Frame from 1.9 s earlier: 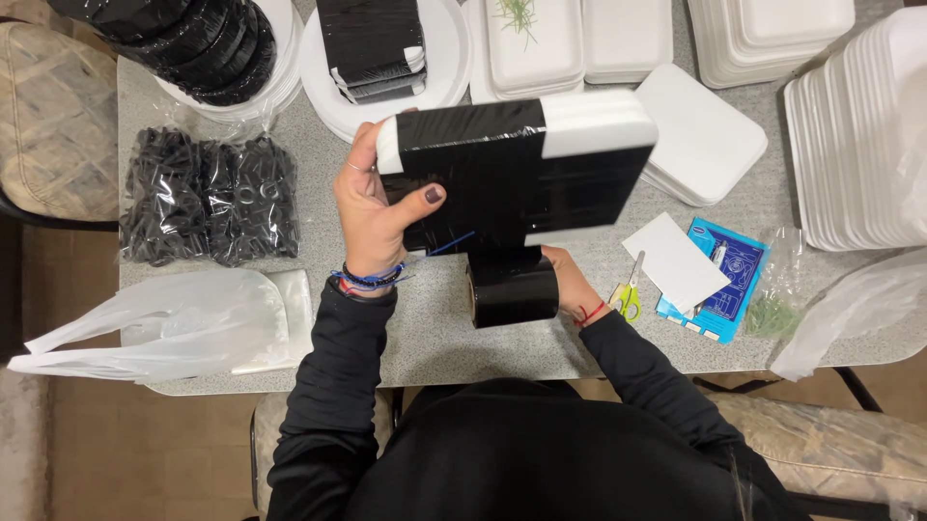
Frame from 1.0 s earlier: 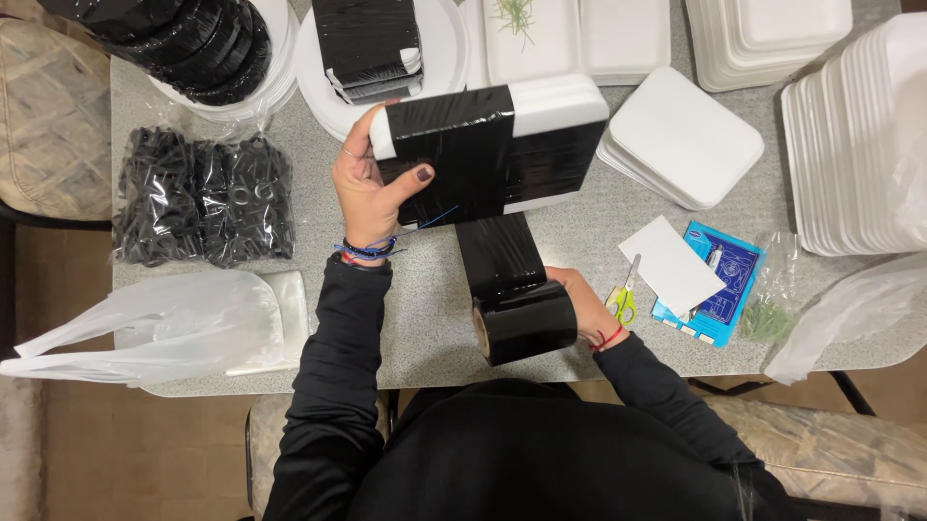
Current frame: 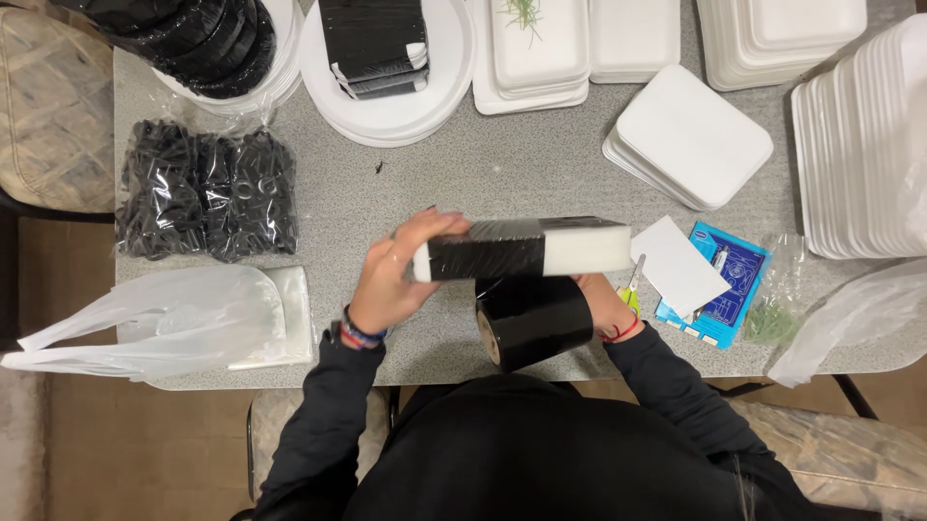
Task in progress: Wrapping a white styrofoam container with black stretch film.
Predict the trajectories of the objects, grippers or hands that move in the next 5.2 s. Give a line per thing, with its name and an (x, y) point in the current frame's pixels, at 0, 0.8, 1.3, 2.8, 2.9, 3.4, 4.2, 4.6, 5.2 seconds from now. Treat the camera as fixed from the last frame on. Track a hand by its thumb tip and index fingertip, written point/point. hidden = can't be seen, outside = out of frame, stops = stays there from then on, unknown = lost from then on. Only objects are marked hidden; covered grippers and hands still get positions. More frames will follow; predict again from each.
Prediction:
white styrofoam container wrapped in black film: (521, 247) (515, 297) (516, 301) (504, 161) (492, 144) (463, 123) (471, 159) (481, 165) (510, 230)
roll of black stretch film: (535, 321) (530, 376) (525, 382) (527, 316) (530, 324) (536, 332) (543, 325) (553, 331) (566, 327)
left hand: (461, 271)/(457, 219) (436, 330)/(418, 256) (438, 323)/(443, 289) (410, 224)/(382, 150) (404, 208)/(372, 139) (398, 181)/(366, 125) (425, 208)/(394, 173) (432, 217)/(400, 174) (455, 260)/(439, 220)
right hand: (544, 297)/(537, 265) (567, 285)/(549, 268) (575, 289)/(560, 275) (536, 294)/(528, 266) (534, 299)/(524, 267) (541, 306)/(531, 286) (546, 302)/(532, 274) (553, 296)/(532, 271) (563, 293)/(543, 266)

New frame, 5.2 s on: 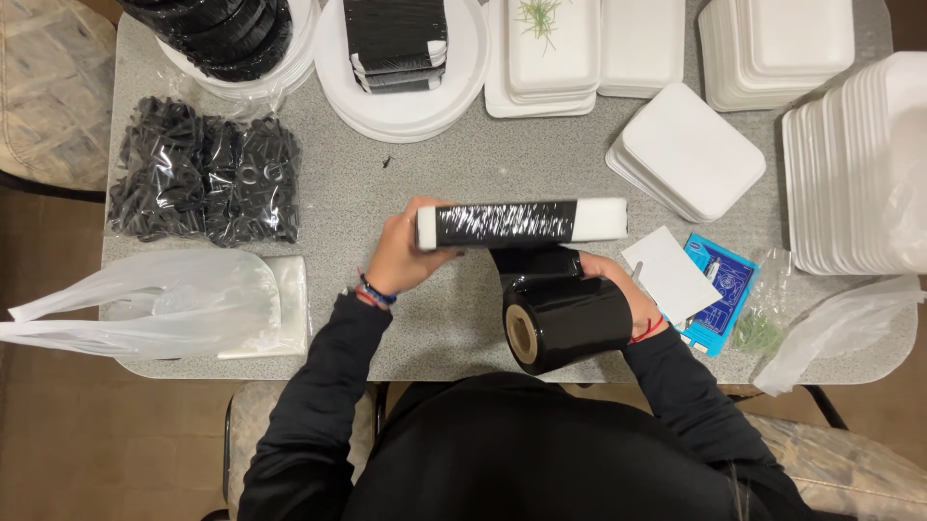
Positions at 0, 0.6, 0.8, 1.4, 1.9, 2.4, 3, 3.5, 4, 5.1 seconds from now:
white styrofoam container wrapped in black film: (521, 224) (505, 256) (492, 259) (492, 262) (526, 236) (522, 183) (491, 112) (463, 97) (478, 133) (494, 260)
roll of black stretch film: (568, 324) (553, 335) (548, 341) (549, 349) (547, 333) (546, 320) (545, 331) (549, 332) (556, 326) (557, 314)
left hand: (466, 252)/(453, 211) (402, 276)/(438, 224) (427, 277)/(429, 220) (422, 286)/(410, 205) (424, 284)/(372, 156) (411, 246)/(334, 113) (400, 199)/(289, 71) (398, 177)/(306, 78) (430, 185)/(331, 101) (413, 373)/(448, 261)
right hand: (567, 291)/(547, 265) (570, 294)/(563, 257) (558, 287)/(544, 259) (554, 288)/(541, 252) (581, 266)/(569, 243) (581, 241)/(573, 215) (548, 295)/(542, 272) (554, 301)/(546, 278) (558, 292)/(544, 269) (558, 292)/(545, 264)

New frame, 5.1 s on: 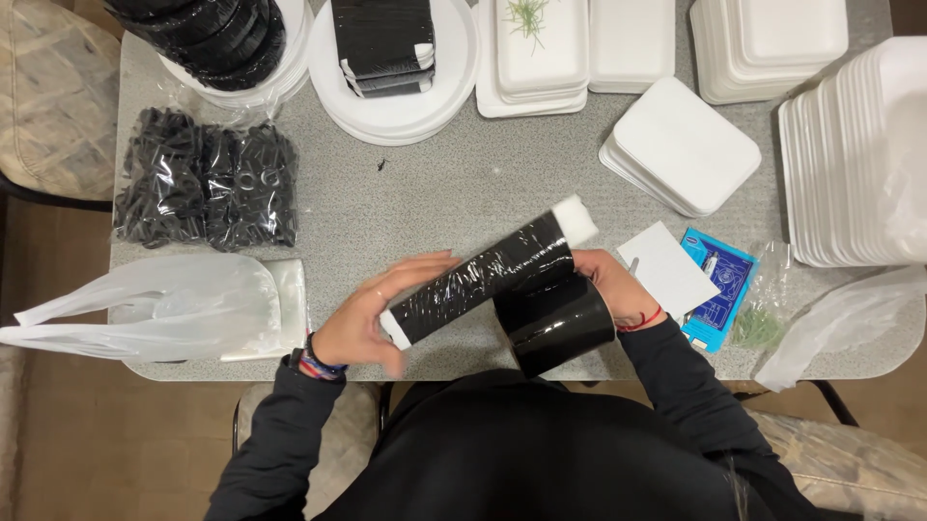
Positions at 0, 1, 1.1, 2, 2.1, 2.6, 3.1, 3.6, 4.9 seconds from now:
white styrofoam container wrapped in black film: (488, 272) (482, 313) (483, 305) (475, 251) (466, 244) (434, 165) (428, 166) (443, 234) (462, 262)
roll of black stretch film: (558, 324) (575, 313) (578, 309) (574, 286) (575, 286) (519, 291) (525, 312) (554, 287) (551, 241)
left hand: (410, 383)/(444, 274) (482, 295)/(503, 257) (487, 294)/(505, 247) (466, 258)/(482, 164) (462, 247)/(471, 158) (441, 149)/(435, 87) (438, 142)/(427, 97) (437, 209)/(427, 202) (456, 242)/(419, 253)
right hand: (558, 303)/(545, 275) (545, 301)/(528, 282) (545, 296)/(525, 262) (539, 250)/(525, 237) (535, 254)/(521, 236) (525, 264)/(514, 237) (523, 279)/(504, 249) (543, 268)/(521, 248) (552, 226)/(542, 230)

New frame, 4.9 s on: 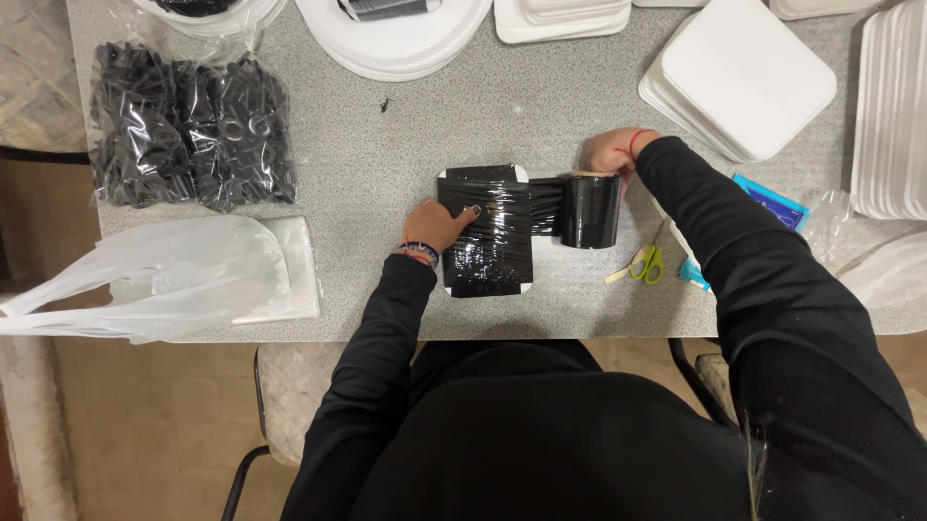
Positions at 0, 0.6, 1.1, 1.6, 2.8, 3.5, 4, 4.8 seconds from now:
white styrofoam container wrapped in black film: (485, 232) (490, 238) (480, 249) (480, 249) (474, 302) (512, 318) stops
roll of black stretch film: (589, 210) (586, 205) (581, 219) (598, 218) (645, 195) stops
scissors with yellow-green handles: (647, 256) (647, 256) (647, 256) (647, 256) (647, 256) (657, 264) (653, 283) (637, 275)
left hand: (479, 212)/(436, 221) (495, 210)/(513, 188) (526, 280)/(514, 227) (528, 289)/(537, 243) (541, 277)/(547, 239) (645, 180)/(665, 179) stops
right hand: (591, 191)/(577, 192) (589, 186)/(588, 191) (576, 156)/(606, 142) (584, 238)/(633, 186) (662, 218)/(681, 192) (637, 284)/(658, 287) (657, 300)/(674, 299) (629, 280)/(640, 298)

